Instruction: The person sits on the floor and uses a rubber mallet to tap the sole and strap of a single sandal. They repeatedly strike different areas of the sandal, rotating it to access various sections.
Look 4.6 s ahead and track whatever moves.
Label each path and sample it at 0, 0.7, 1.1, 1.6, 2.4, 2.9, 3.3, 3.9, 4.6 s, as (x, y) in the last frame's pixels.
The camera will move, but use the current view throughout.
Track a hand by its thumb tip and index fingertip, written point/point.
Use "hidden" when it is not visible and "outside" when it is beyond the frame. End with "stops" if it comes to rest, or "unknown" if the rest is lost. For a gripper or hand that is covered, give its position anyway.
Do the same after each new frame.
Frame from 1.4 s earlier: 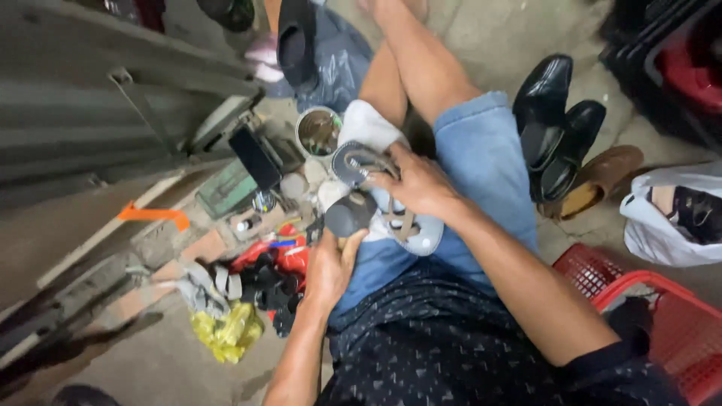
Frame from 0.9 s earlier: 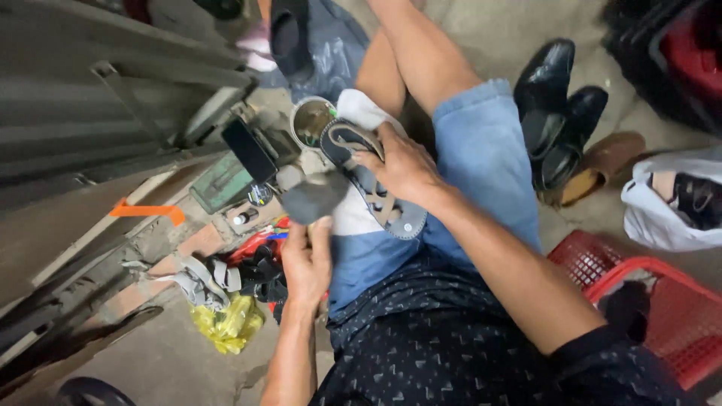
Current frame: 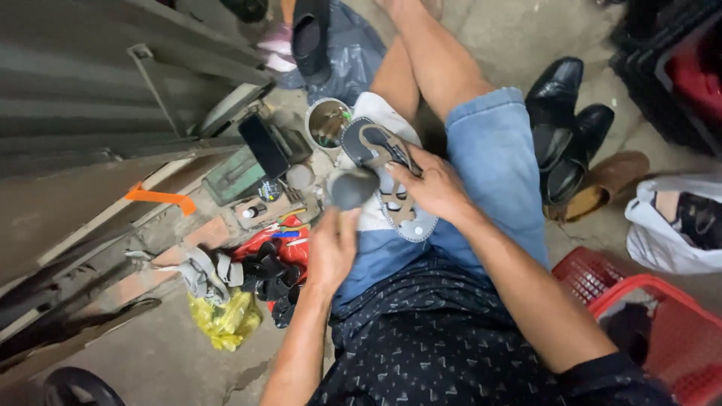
black rubber mallet: (352, 189) (354, 205) (363, 214) (396, 255) (344, 181) (348, 164) (348, 157) (356, 161) (340, 148)
grey sandal with tan straps: (389, 180) (392, 184) (405, 178) (449, 175) (402, 201) (401, 197) (404, 194) (400, 197) (395, 195)
white towel: (363, 160) (363, 160) (363, 160) (379, 176) (370, 194) stops
left hand: (357, 211)/(350, 222) (375, 228)/(360, 223) (361, 238)/(357, 239) (387, 279)/(386, 268) (347, 204)/(343, 222) (354, 182)/(351, 188) (346, 184)/(342, 181) (355, 182)/(350, 192) (341, 176)/(343, 176)
right hand: (386, 163)/(399, 143) (389, 161)/(401, 143) (406, 163)/(412, 144) (458, 162)/(457, 142) (396, 186)/(403, 163) (394, 182)/(406, 159) (391, 181)/(394, 129) (394, 181)/(380, 177) (393, 179)/(384, 172)

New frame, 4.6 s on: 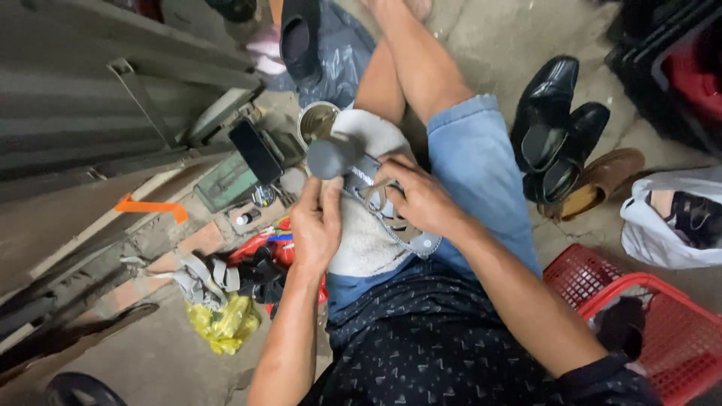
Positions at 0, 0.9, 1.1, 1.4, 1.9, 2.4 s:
black rubber mallet: (331, 159) (338, 201) (343, 203) (331, 196) (321, 193) (332, 185)
grey sandal with tan straps: (389, 204) (386, 203) (390, 203) (372, 176) (377, 177) (381, 151)
left hand: (333, 188)/(336, 188) (343, 226)/(342, 234) (348, 230)/(350, 233) (340, 225)/(342, 223) (328, 217)/(334, 223) (334, 211)/(337, 218)
right hand: (386, 188)/(377, 181) (380, 189)/(375, 160) (389, 196)/(401, 143) (372, 164)/(383, 156) (374, 164)/(386, 152) (379, 142)/(398, 140)

